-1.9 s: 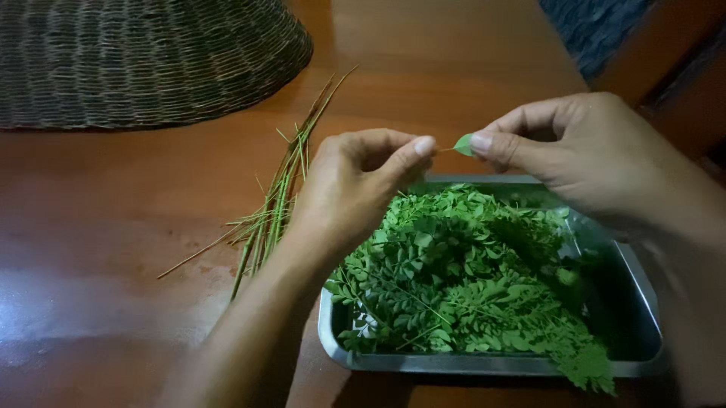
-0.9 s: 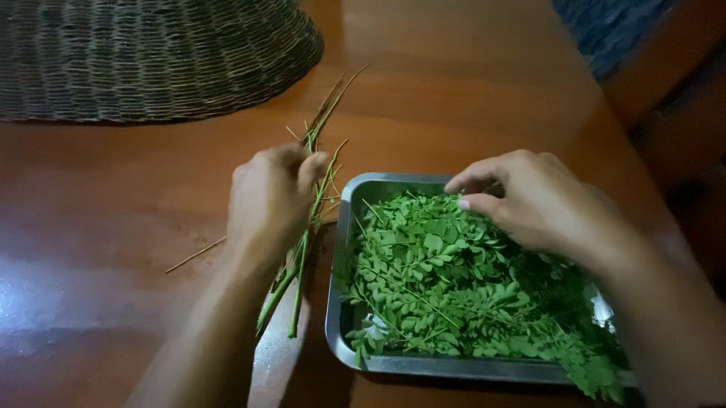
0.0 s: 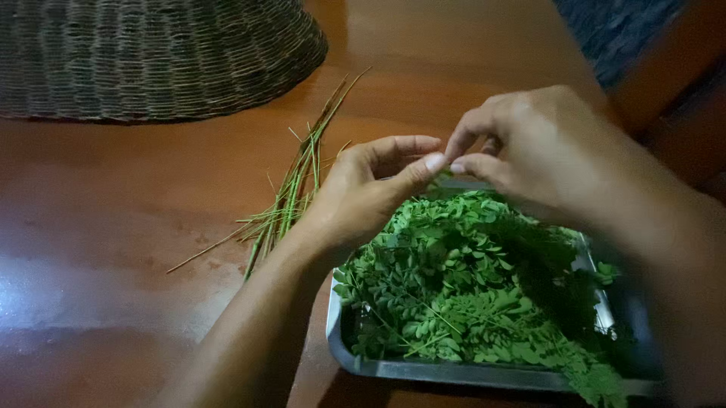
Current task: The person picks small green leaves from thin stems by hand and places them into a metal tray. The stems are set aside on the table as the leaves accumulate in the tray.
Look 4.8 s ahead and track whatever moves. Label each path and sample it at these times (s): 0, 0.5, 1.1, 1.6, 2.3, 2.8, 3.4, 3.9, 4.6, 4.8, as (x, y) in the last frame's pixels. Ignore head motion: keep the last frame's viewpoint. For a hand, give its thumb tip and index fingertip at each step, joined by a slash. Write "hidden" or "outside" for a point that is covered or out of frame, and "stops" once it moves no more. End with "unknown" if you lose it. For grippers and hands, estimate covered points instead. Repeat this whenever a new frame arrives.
tiny leafy sprig: (445, 173) (462, 136) (484, 134) (488, 133) (479, 146) (492, 127) (498, 127) (501, 121) (458, 123) (421, 126)
left hand: (438, 166)/(437, 150) (452, 144)/(458, 127) (472, 140)/(465, 130) (456, 133)/(455, 124) (470, 137)/(468, 128) (472, 132)/(474, 135) (472, 140)/(461, 149) (462, 165)/(456, 158) (377, 139)/(370, 138) (288, 181)/(287, 172)
right hand: (461, 171)/(463, 155) (493, 136)/(475, 144) (517, 127)/(502, 139) (535, 120)/(520, 130) (499, 139)/(493, 138) (529, 109)/(511, 122) (518, 129)/(510, 138) (523, 123)/(518, 129) (472, 124)/(463, 124) (433, 130)/(424, 129)

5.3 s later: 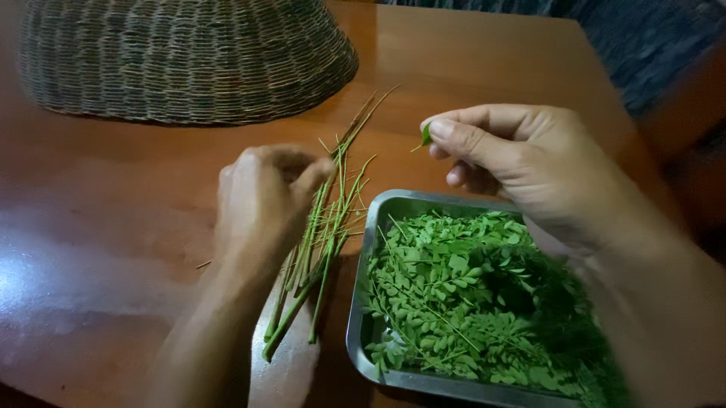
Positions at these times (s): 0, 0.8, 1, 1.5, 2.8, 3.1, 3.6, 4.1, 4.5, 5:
tiny leafy sprig: (425, 136) (495, 155) hidden hidden hidden hidden hidden hidden hidden hidden
long-stemmed leafy sprig: hidden hidden hidden hidden (485, 257) (505, 202) (499, 191) (542, 190) (568, 174) (564, 143)
left hand: (332, 163)/(317, 161) (438, 130)/(431, 159) (400, 145)/(390, 169) (332, 185)/(328, 176) (452, 300)/(459, 246) (475, 211)/(473, 180) (492, 197)/(487, 196) (470, 187)/(481, 182) (506, 249)/(496, 207) (573, 189)/(567, 154)
right hand: (442, 132)/(432, 140) (502, 141)/(488, 159) (494, 214)/(506, 222) (471, 232)/(448, 221) (484, 281)/(475, 245) (536, 210)/(533, 204) (574, 220)/(554, 194) (561, 235)/(561, 213) (581, 188)/(576, 184) (556, 188)/(548, 172)

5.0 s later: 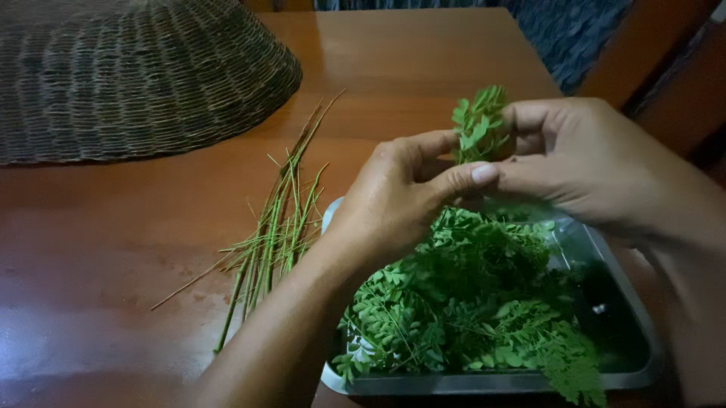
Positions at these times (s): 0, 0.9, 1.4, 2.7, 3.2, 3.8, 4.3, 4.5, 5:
long-stemmed leafy sprig: (481, 130) (456, 140) (465, 153) (455, 149) (465, 144) (466, 137) (463, 143) (467, 141) (468, 148)
left hand: (490, 174)/(487, 140) (484, 156)/(481, 153) (461, 132)/(464, 123) (474, 134)/(468, 131) (465, 140)/(466, 138) (452, 127)/(454, 130) (449, 129)/(450, 130) (457, 129)/(458, 131) (461, 149)/(457, 145)
right hand: (482, 173)/(475, 160) (502, 120)/(487, 123) (521, 94)/(499, 102) (495, 122)/(482, 137) (523, 100)/(505, 122) (505, 113)/(493, 134) (502, 112)/(477, 126) (492, 123)/(476, 135) (535, 98)/(518, 117)

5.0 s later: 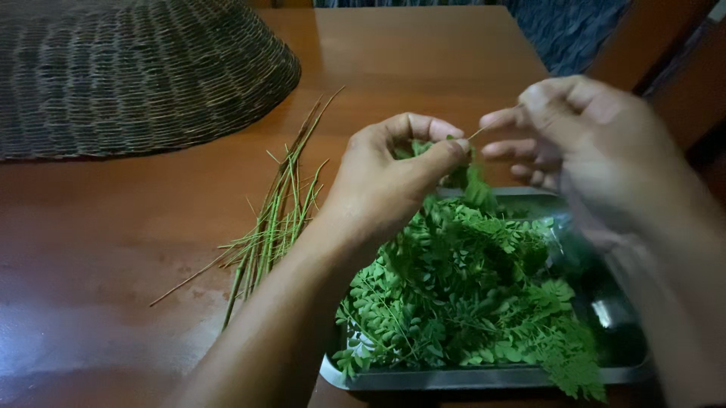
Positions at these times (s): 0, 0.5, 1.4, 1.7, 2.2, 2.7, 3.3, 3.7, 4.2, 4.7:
long-stemmed leafy sprig: (467, 145) (472, 137) (483, 132) (482, 130) (487, 131) (501, 125) (502, 115) (522, 125) (529, 110) (472, 138)
left hand: (462, 145)/(457, 142) (468, 139)/(460, 141) (464, 143)/(457, 143) (461, 143)/(456, 142) (457, 139)/(451, 140) (457, 147)/(453, 145) (458, 148)/(453, 145) (456, 156)/(452, 155) (456, 176)/(449, 175) (427, 178)/(434, 179)
right hand: (534, 96)/(516, 115) (489, 117)/(472, 138) (491, 123)/(485, 134) (498, 117)/(482, 134) (499, 119)/(492, 133) (496, 129)/(481, 146) (491, 121)/(476, 141) (523, 122)/(512, 137) (503, 128)/(490, 140) (450, 166)/(445, 180)

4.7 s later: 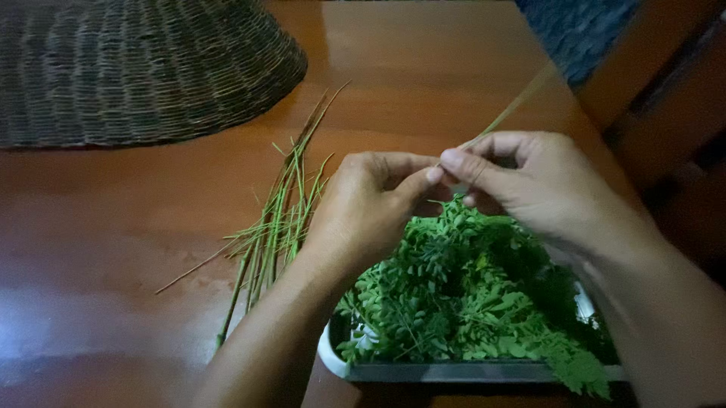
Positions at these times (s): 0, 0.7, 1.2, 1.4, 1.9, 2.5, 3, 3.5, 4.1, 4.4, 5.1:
long-stemmed leafy sprig: (482, 134) (263, 172) hidden hidden hidden hidden hidden hidden hidden hidden hidden
small leafy sprig: hidden (420, 223) (435, 148) (434, 153) (435, 163) (464, 141) (473, 140) (461, 155) (463, 133) (460, 125) (374, 117)
left hand: (435, 174)/(442, 175) (256, 215)/(257, 182) (290, 206)/(283, 190) (356, 137)/(345, 133) (431, 135)/(418, 143) (431, 120)/(428, 141) (427, 113)/(425, 129) (435, 122)/(431, 138) (415, 103)/(422, 131) (454, 134)/(459, 139) (406, 108)/(409, 122)
right hand: (459, 162)/(453, 177) (437, 232)/(435, 226) (447, 165)/(449, 181) (450, 170)/(446, 175) (447, 193)/(447, 151) (467, 140)/(457, 137) (488, 138)/(478, 134) (468, 139)/(454, 135) (483, 135)/(476, 136) (486, 131)/(477, 130) (481, 138)/(481, 139)

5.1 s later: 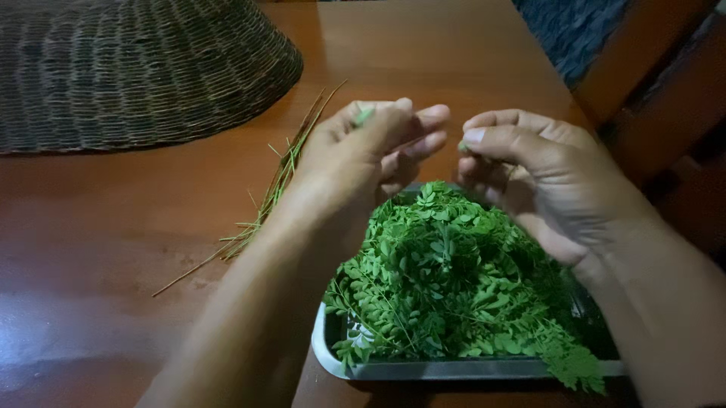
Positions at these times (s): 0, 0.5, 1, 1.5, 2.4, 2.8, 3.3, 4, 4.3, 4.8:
small leafy sprig: (365, 116) (417, 152) (443, 164) hidden hidden hidden hidden hidden hidden hidden
large leafy frond: hidden hidden hidden hidden (433, 211) (430, 218) (442, 186) (426, 176) (439, 170) (471, 176)
left hand: (397, 106)/(401, 120) (441, 172)/(438, 198) (432, 173)/(444, 185) (437, 159)/(437, 181) (291, 209)/(291, 205) (293, 213)/(297, 203) (415, 125)/(411, 128) (422, 170)/(426, 177) (397, 152)/(397, 171) (434, 199)/(446, 222)
right hand: (473, 134)/(473, 136) (467, 142)/(446, 127) (461, 162)/(447, 154) (457, 161)/(444, 146) (416, 238)/(441, 230) (419, 188)/(426, 195) (432, 159)/(429, 166) (475, 129)/(460, 140) (539, 120)/(489, 171) (525, 151)/(515, 161)

